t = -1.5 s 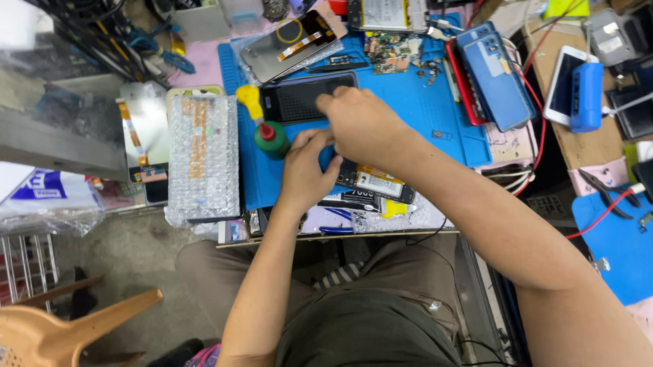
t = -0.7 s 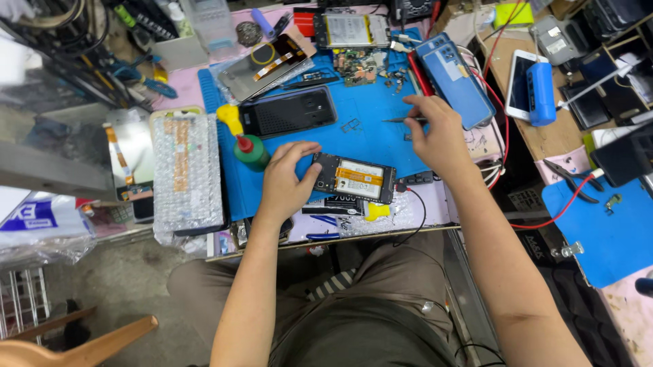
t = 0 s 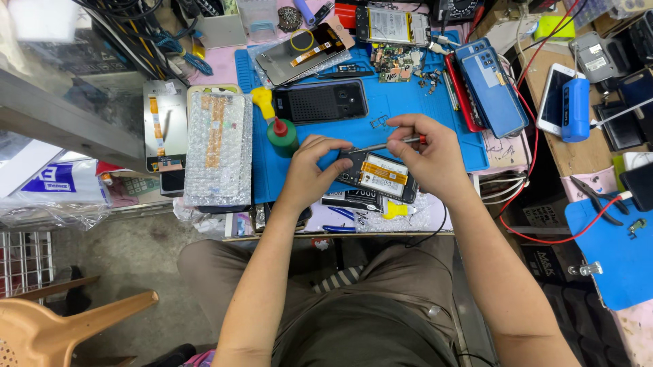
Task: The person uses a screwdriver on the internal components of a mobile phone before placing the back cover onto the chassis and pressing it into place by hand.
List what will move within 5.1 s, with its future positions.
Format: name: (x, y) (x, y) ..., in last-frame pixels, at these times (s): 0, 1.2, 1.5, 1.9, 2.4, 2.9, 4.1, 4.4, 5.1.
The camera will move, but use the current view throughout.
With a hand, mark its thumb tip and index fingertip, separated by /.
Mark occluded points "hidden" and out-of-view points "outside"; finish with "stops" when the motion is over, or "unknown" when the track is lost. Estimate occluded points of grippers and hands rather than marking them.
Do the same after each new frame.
small red-capped screwdriver: (386, 145) (373, 143) (368, 144) (354, 150) hidden hidden hidden (364, 139) (441, 139)
left hand: (351, 165)/(349, 146) (338, 155)/(338, 149) (339, 155)/(339, 150) (341, 159)/(342, 154) (330, 165)/(339, 159) (327, 165)/(340, 157) (339, 156)/(339, 146) (340, 158)/(341, 133) (346, 164)/(349, 148)
right hand: (390, 145)/(390, 124) (368, 147)/(360, 126) (365, 151)/(354, 132) (363, 155)/(348, 140) (353, 162)/(338, 148) (339, 157)/(342, 147) (344, 155)/(332, 137) (370, 142)/(361, 128) (443, 142)/(450, 132)

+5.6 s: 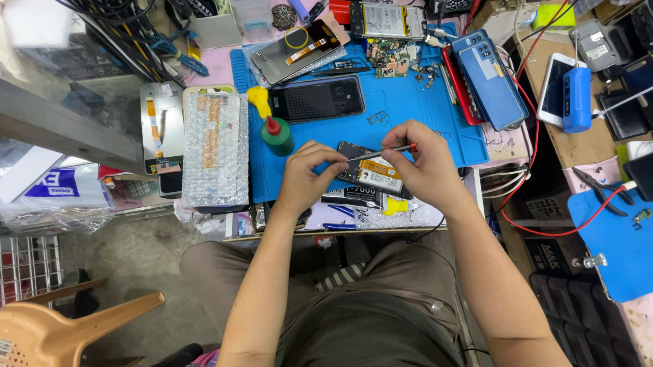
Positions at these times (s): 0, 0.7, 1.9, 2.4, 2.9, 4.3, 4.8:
small red-capped screwdriver: (383, 153) (356, 157) hidden hidden hidden (448, 203) (448, 203)
blue phone back cover: (489, 80) (489, 80) (489, 80) (489, 80) (489, 80) (479, 77) (415, 114)
left hand: (346, 166)/(343, 161) (340, 167)/(338, 161) (338, 168)/(331, 155) (331, 167)/(314, 127) (333, 165)/(318, 139) (343, 180)/(347, 164) (327, 187)/(328, 169)
right hand: (385, 153)/(389, 144) (370, 162)/(360, 155) (321, 167)/(326, 154) (323, 169)/(319, 156) (332, 175)/(318, 168) (503, 104)/(525, 99) (455, 128)/(463, 123)

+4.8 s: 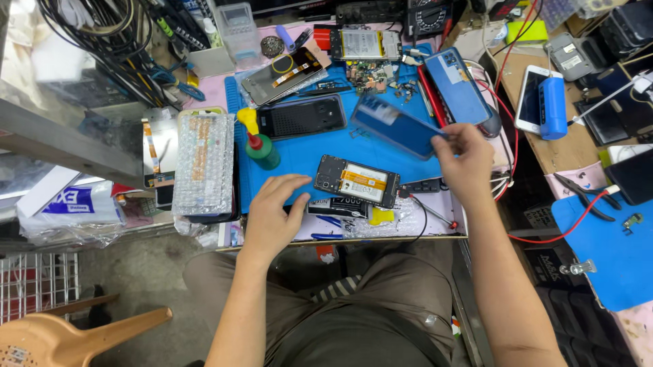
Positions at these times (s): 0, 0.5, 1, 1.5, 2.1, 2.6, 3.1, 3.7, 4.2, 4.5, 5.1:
blue phone back cover: (398, 126) (362, 170) (361, 176) (361, 176) (356, 174) (344, 209) (348, 209) (346, 196) (347, 190) stops
left hand: (308, 197)/(307, 180) (316, 199)/(314, 184) (334, 183)/(330, 171) (320, 203)/(317, 195) (314, 183)/(309, 160) (308, 209)/(312, 199) (311, 210)/(316, 202) stops
right hand: (436, 139)/(444, 134) (405, 180)/(403, 174) (399, 187)/(400, 181) (402, 187)/(405, 181) (405, 207)/(409, 183) (380, 245)/(377, 233) (366, 208)/(348, 206) (355, 204)/(341, 196) (351, 201)/(346, 196) (349, 196)/(345, 192) (351, 196)/(342, 191)

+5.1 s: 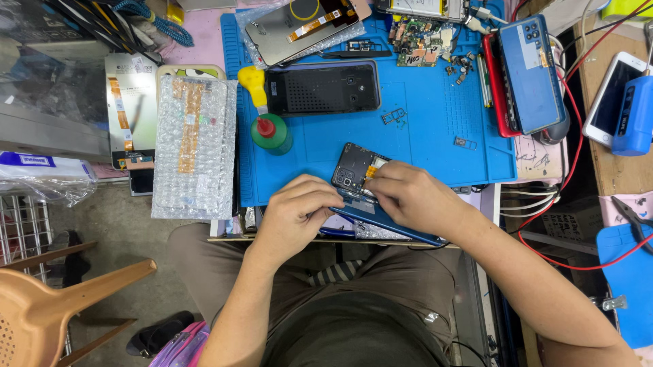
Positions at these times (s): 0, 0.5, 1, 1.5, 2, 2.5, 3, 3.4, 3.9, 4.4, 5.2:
blue phone back cover: (386, 220) (385, 220) (385, 219) (384, 216) (381, 215) (375, 217) stops
left hand: (332, 210)/(338, 202) (334, 212)/(339, 204) (331, 214)/(337, 205) (329, 213)/(335, 204) (325, 211)/(333, 203) (322, 211)/(328, 201) (319, 209)/(324, 200) (318, 212)/(324, 202) (322, 213)/(326, 204) stops
right hand: (377, 197)/(368, 190) (377, 202)/(370, 194) (380, 200)/(368, 197) (385, 200)/(363, 193) (379, 191)/(365, 187) (379, 196)/(373, 190) (380, 194)/(364, 190) (379, 199)/(364, 192) (387, 203)/(361, 190) (383, 202)/(360, 189) (373, 212)/(358, 187)

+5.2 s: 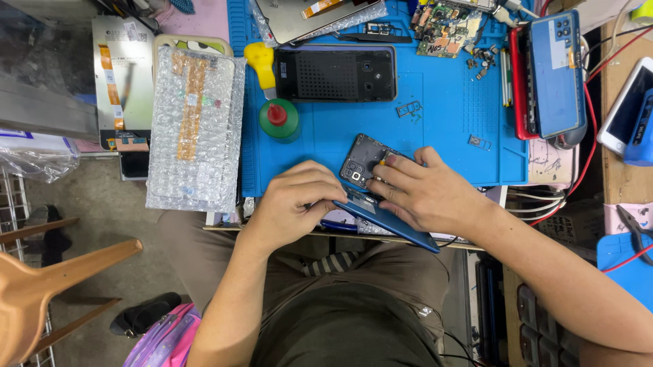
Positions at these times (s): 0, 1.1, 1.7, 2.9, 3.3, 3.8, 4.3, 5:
black phone chassis with orange-taped battery: (373, 168) (469, 188) (464, 204) (447, 218) (495, 278) (511, 344) (498, 358) outside
blue phone back cover: (386, 219) (408, 185) (406, 180) (402, 184) (425, 198) (439, 220) (434, 226) (447, 223)
left hand: (336, 207)/(341, 198) (371, 170)/(377, 144) (370, 164)/(372, 140) (367, 162)/(367, 126) (434, 261)/(394, 132) (446, 268)/(405, 140) (451, 281)/(413, 146) (458, 283)/(417, 146)
right hand: (384, 209)/(370, 183) (446, 222)/(460, 195) (445, 210)/(458, 195) (432, 217)/(444, 180) (456, 247)/(442, 204) (433, 293)/(449, 232) (435, 290)/(439, 237) (446, 288)/(451, 231)

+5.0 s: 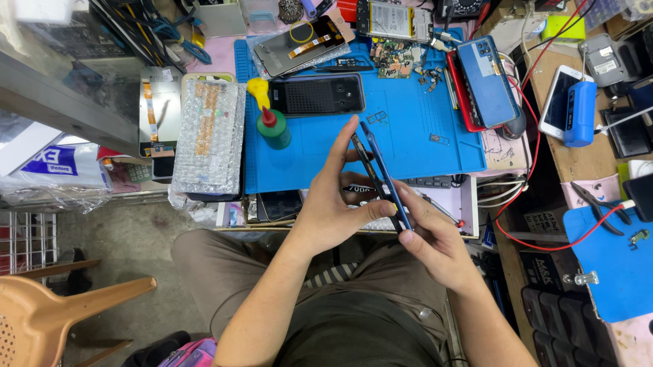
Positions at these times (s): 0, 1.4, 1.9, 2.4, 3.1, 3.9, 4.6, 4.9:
black phone chassis with orange-taped battery: (377, 183) (369, 172) (369, 168) (372, 158) stops
blue phone back cover: (386, 175) (372, 171) (367, 171) (367, 172) (365, 173) (353, 207) stops
left hand: (395, 211)/(352, 120) (361, 185)/(342, 135) (331, 222)/(333, 215) (324, 224)/(322, 228) (322, 226)/(322, 222) (313, 199)/(310, 197) (320, 181)/(320, 182) (318, 180)/(320, 180)
right hand: (400, 235)/(397, 189) (376, 224)/(390, 179) (385, 208)/(383, 174) (383, 214)/(392, 162) (385, 203)/(399, 164) (375, 230)/(369, 222) (377, 226)/(368, 214) (375, 228)/(367, 216)

